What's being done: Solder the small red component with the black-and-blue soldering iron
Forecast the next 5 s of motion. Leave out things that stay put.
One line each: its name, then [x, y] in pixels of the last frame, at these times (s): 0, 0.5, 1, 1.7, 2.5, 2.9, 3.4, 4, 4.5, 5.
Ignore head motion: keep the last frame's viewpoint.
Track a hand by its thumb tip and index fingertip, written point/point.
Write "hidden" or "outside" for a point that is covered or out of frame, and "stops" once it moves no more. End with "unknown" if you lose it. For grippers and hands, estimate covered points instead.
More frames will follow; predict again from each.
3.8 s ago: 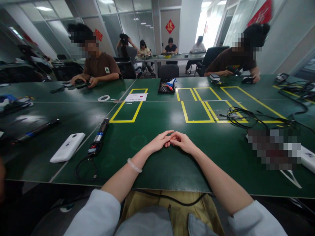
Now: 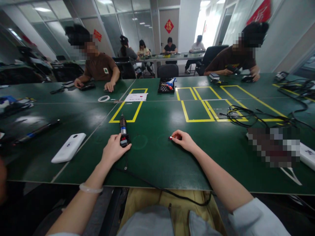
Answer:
black-and-blue soldering iron: [124, 131] [168, 128] [170, 128] [166, 127] [100, 136] [97, 136] stops
small red component: [170, 138] [172, 136] [173, 137] [165, 140] [118, 145] [94, 149] [146, 133] [171, 137] stops
left hand: [130, 144]/[124, 136] [170, 144]/[167, 130] [173, 144]/[169, 129] [169, 140]/[164, 128] [104, 147]/[96, 139] [98, 148]/[93, 144] [145, 133]/[146, 132] [171, 133]/[173, 135] [173, 140]/[172, 138] [172, 142]/[169, 138]

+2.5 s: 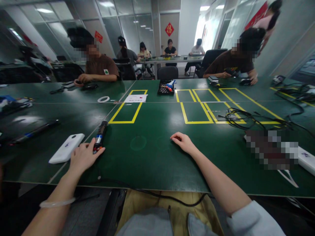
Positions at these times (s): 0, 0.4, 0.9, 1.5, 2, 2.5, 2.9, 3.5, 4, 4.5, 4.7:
black-and-blue soldering iron: [99, 137] [96, 137] [95, 138] [95, 138] [95, 138] [95, 138] [95, 138] [93, 139] [97, 139] [137, 133] [158, 130]
small red component: [117, 146] [92, 149] [144, 134] [169, 138] stops
left hand: [103, 148]/[95, 140] [97, 149]/[91, 145] [144, 134]/[145, 134] [170, 135]/[172, 136] [172, 141]/[170, 139] [170, 143]/[168, 139] [162, 146]/[165, 138] [96, 151]/[92, 143] [103, 152]/[95, 144] [143, 148]/[137, 139] [164, 146]/[159, 132]

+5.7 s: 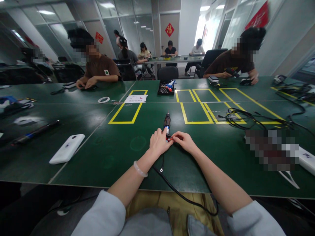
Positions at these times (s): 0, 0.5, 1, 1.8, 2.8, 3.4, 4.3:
black-and-blue soldering iron: [167, 128] [150, 130] [99, 136] [93, 136] stops
left hand: [174, 140]/[168, 129] [152, 144]/[149, 131] [101, 147]/[96, 140] [136, 138]/[137, 137] [171, 139]/[170, 140] [171, 141]/[169, 138] [110, 144]/[103, 135]

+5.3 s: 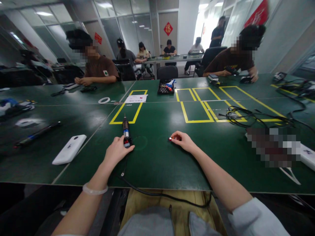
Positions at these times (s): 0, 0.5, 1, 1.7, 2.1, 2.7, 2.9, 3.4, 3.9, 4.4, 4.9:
black-and-blue soldering iron: [126, 133] [165, 129] [167, 129] [153, 130] [112, 136] [97, 137] stops
small red component: [170, 138] [172, 138] [172, 137] hidden hidden [96, 151] [97, 142] [169, 137] stops
left hand: [133, 146]/[126, 139] [172, 145]/[167, 130] [174, 143]/[169, 130] [154, 143]/[149, 131] [115, 147]/[107, 139] [98, 151]/[93, 151] [103, 144]/[100, 144] [171, 137]/[172, 131] [172, 136]/[171, 138] [173, 140]/[171, 137] [170, 143]/[169, 136]

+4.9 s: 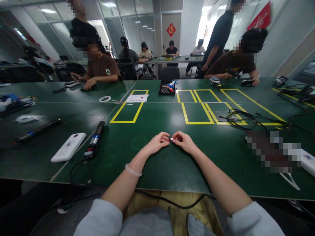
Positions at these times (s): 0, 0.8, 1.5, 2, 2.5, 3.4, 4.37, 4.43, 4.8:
black-and-blue soldering iron: [96, 138] [97, 138] [159, 130] [167, 130] [167, 130] [106, 130] [98, 131] stops
small red component: [171, 139] [170, 140] [170, 141] [170, 139] [171, 138] hidden [160, 134] [166, 136] [170, 138]
left hand: [170, 144]/[169, 137] [101, 151]/[95, 144] [162, 144]/[158, 133] [172, 144]/[168, 131] [173, 139]/[167, 129] [109, 138]/[102, 132] [160, 133]/[162, 131] [167, 135]/[169, 131] [169, 135]/[171, 136]

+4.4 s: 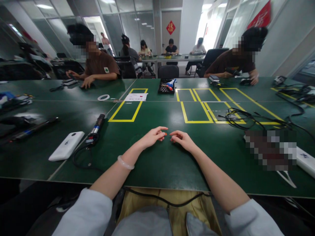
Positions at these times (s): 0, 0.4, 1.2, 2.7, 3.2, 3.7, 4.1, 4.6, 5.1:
black-and-blue soldering iron: [95, 129] [95, 129] [95, 129] hidden hidden [160, 128] [167, 129] [166, 127] [159, 128]
small red component: [165, 134] [169, 137] [169, 138] [169, 139] [168, 139] [170, 138] [170, 138] [171, 137] [159, 140]
left hand: [166, 134]/[168, 130] [168, 133]/[170, 134] [170, 141]/[169, 138] unknown

